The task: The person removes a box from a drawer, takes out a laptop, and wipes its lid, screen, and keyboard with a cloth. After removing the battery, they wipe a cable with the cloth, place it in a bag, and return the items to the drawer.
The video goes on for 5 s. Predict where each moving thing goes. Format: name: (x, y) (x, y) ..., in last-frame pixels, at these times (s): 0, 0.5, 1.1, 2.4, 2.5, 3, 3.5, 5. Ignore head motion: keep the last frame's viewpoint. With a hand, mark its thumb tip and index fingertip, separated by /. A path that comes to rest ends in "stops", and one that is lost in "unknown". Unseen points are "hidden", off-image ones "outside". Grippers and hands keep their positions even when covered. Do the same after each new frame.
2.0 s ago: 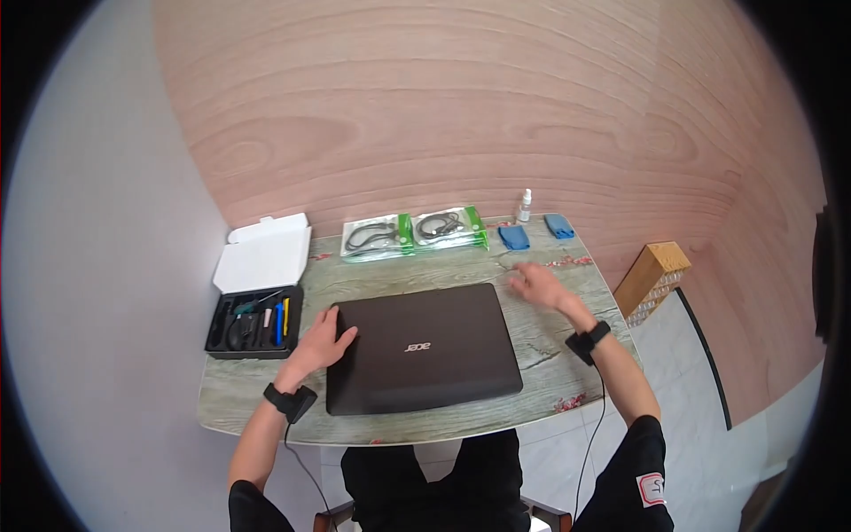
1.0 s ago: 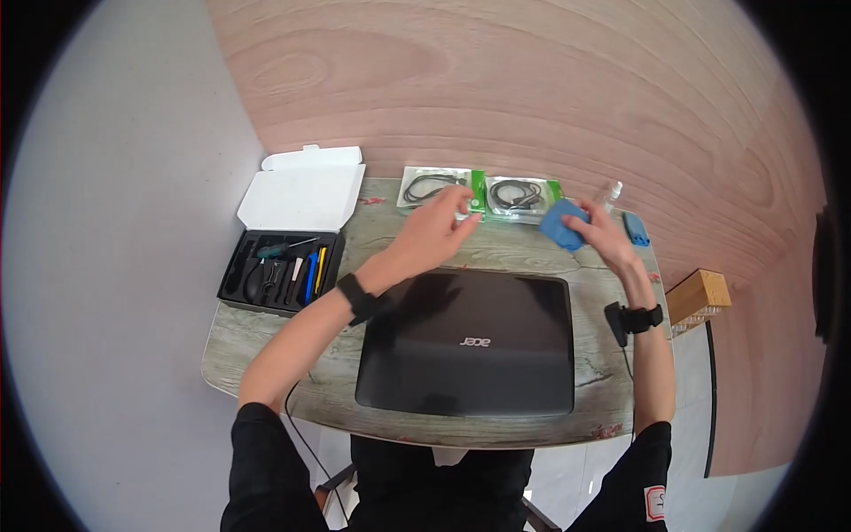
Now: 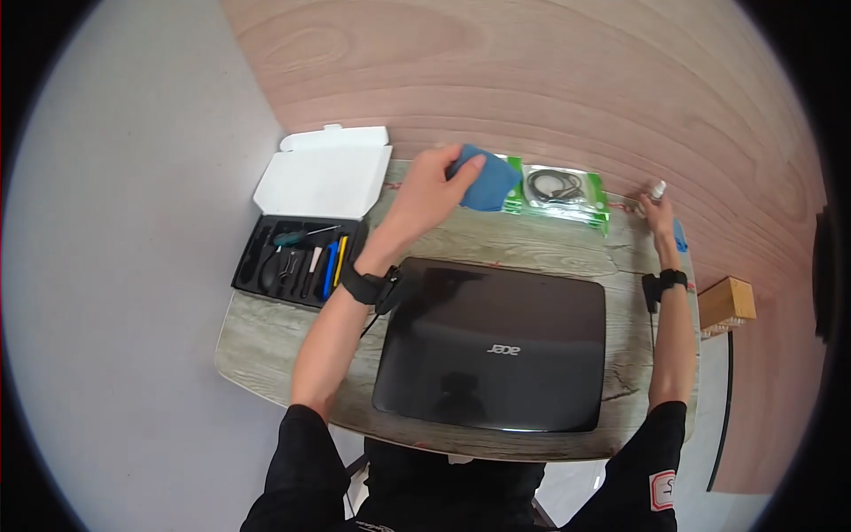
blue cleaning cloth: (488, 180) (498, 195) (515, 217) (525, 230) (527, 233) (522, 221) (521, 218) (520, 236)
small clear spray bottle: (652, 198) (642, 178) (596, 223) (557, 230) (560, 230) (560, 235) (547, 247) (567, 243)
left hand: (479, 161)/(465, 175) (498, 181)/(477, 186) (505, 195)/(513, 200) (515, 223)/(527, 218) (514, 227)/(527, 219) (506, 214)/(521, 210) (501, 204)/(515, 208) (511, 219)/(524, 213)
right hand: (640, 193)/(647, 190) (632, 181)/(635, 163) (583, 232)/(587, 174) (551, 241)/(548, 200) (551, 238)/(550, 198) (554, 242)/(551, 208) (546, 260)/(538, 223) (555, 255)/(554, 215)

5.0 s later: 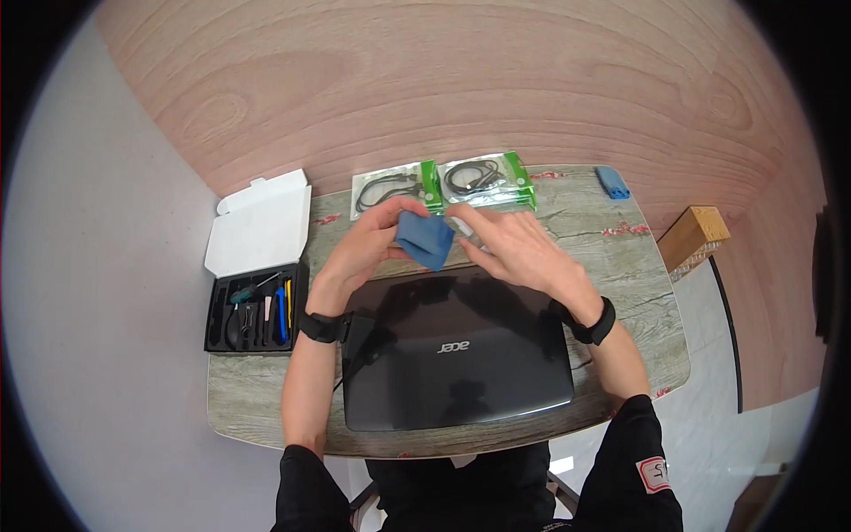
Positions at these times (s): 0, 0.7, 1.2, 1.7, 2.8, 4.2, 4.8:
blue cleaning cloth: (424, 239) (401, 223) (398, 223) (451, 264) (515, 279) (448, 283) (362, 302)
small clear spray bottle: (467, 233) (561, 159) (577, 158) stops
left hand: (416, 226)/(428, 215) (387, 215)/(389, 218) (385, 204)/(395, 214) (440, 233)/(451, 245) (373, 415)/(334, 350) (346, 388)/(335, 368) (332, 354)/(343, 364)
right hand: (467, 247)/(454, 209) (547, 155)/(561, 143) (568, 153)/(577, 148) (516, 210)/(500, 209) (521, 285)/(517, 255) (462, 295)/(448, 267) (373, 313)/(366, 291)

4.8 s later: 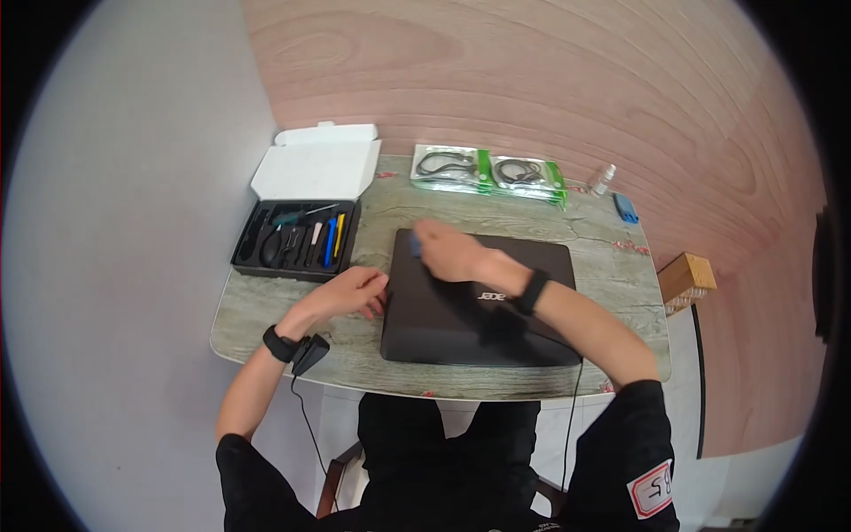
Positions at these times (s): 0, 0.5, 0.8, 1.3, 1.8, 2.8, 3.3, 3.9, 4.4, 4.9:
blue cleaning cloth: (416, 245) (537, 254) (528, 253) (400, 269) (500, 269) (391, 334) (568, 324) (543, 248) (578, 308) (464, 354)
left hand: (387, 279)/(388, 295) (386, 281)/(388, 291) (388, 278)/(386, 290) (371, 262)/(375, 288) (387, 285)/(380, 305) (381, 291)/(387, 287) (415, 352)/(391, 281) (404, 375)/(392, 286) (408, 367)/(393, 283) (395, 329)/(390, 291)
right hand: (425, 256)/(421, 236) (549, 271)/(539, 240) (534, 263)/(528, 235) (380, 315)/(381, 268) (503, 300)/(505, 257) (418, 358)/(382, 335) (581, 349)/(569, 315) (547, 258)/(543, 238) (583, 320)/(580, 292) (472, 383)/(462, 352)

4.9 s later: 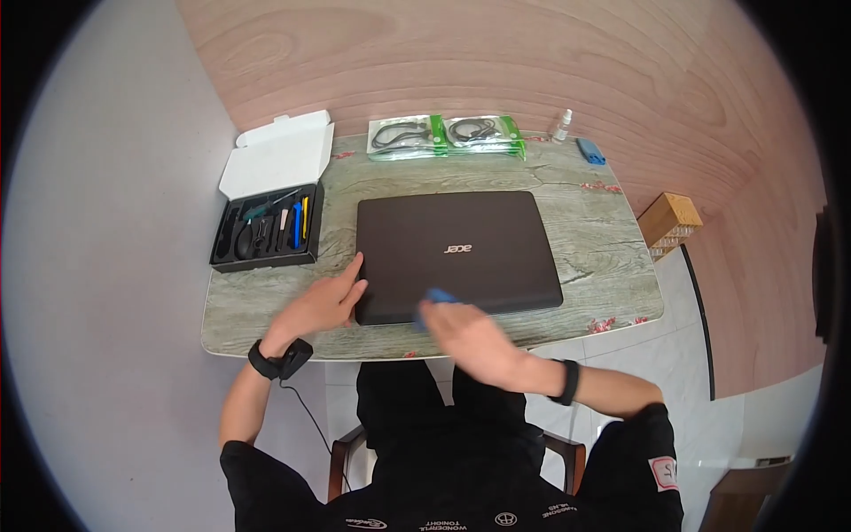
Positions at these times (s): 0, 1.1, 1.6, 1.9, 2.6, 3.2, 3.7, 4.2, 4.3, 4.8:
blue cleaning cloth: (432, 306) (600, 233) (574, 187) (582, 194) stops
black Acer laptop: (455, 254) (455, 254) (455, 254) (455, 254) (455, 254) (456, 253) (456, 249) (448, 243) (447, 237) (445, 214)
left hand: (365, 294)/(357, 259) (387, 329)/(385, 248) (383, 332)/(384, 246) (386, 328)/(361, 246) (389, 332)/(346, 256) (386, 366)/(376, 306) (401, 374)/(408, 313) (400, 377)/(409, 312) (398, 371)/(409, 311) (373, 333)/(408, 310)
right hand: (448, 335)/(431, 305) (610, 241)/(606, 232) (586, 204)/(576, 183) (531, 301)/(516, 246) (470, 323)/(458, 272) (476, 321)/(466, 267) (481, 300)/(475, 240) (478, 191)/(508, 147) (479, 169)/(513, 135) (469, 102)/(500, 90)

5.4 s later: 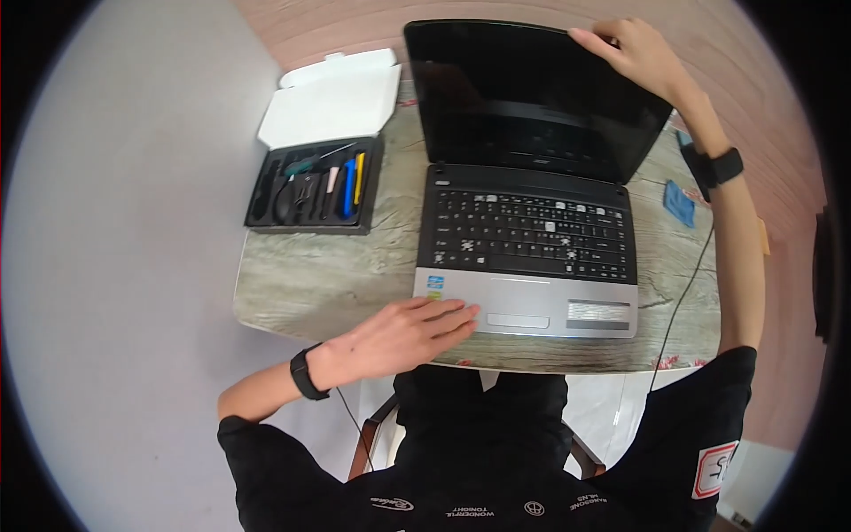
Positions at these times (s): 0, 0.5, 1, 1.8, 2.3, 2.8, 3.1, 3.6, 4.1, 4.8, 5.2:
blue cleaning cloth: (679, 203) (679, 203) (679, 203) (679, 203) (673, 194) (643, 61) (525, 41) (435, 84) (629, 73) (485, 115) (592, 147)
black Acer laptop: (531, 193) (530, 191) (537, 190) (541, 191) (536, 185) (525, 179) (520, 175) (530, 186) (527, 184) (529, 186) (521, 181)
left hand: (433, 341)/(470, 319) (481, 330)/(514, 289) (483, 326)/(513, 281) (340, 62)/(375, 57) (403, 62)/(430, 65) (406, 64)/(440, 65) (399, 66)/(439, 67) (404, 66)/(441, 69) (403, 66)/(438, 63) (407, 68)/(441, 63) (411, 71)/(450, 69)
right hand: (580, 34)/(599, 37) (613, 40)/(617, 36) (602, 28)/(621, 47) (687, 116)/(688, 120) (674, 211)/(676, 210) (645, 97)/(651, 65) (506, 98)/(524, 37) (459, 124)/(435, 95) (640, 96)/(635, 74) (500, 140)/(489, 127) (607, 161)/(600, 146)

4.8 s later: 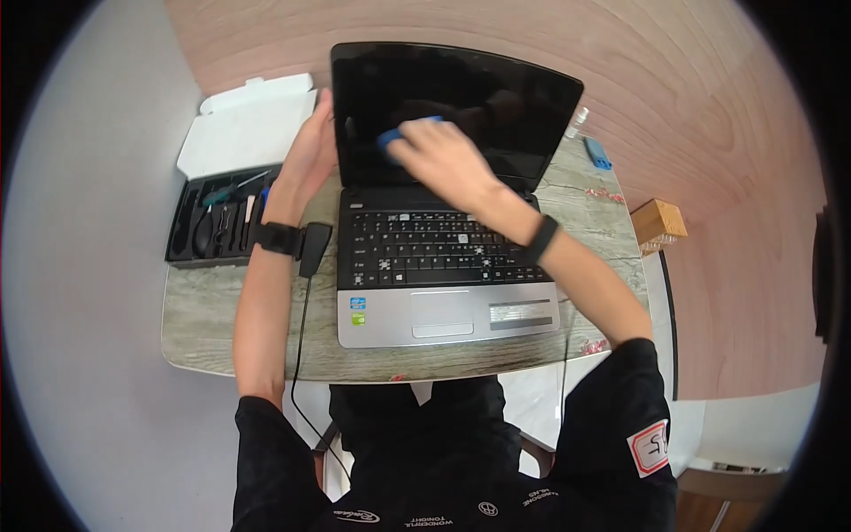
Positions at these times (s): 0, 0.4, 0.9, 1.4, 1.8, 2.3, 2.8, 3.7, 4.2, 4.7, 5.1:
blue cleaning cloth: (399, 137) (497, 162) (350, 173) (535, 193) (576, 105) (544, 176) (512, 150) (515, 200) (352, 205) (482, 206) (496, 202)
right hand: (413, 161)/(403, 149) (515, 172)/(509, 159) (371, 188)/(359, 181) (555, 197)/(542, 187) (584, 101)/(584, 89) (556, 173)/(552, 159) (522, 158)/(519, 142) (535, 207)/(525, 193) (377, 206)/(356, 191) (503, 209)/(486, 193) (518, 205)/(502, 186)

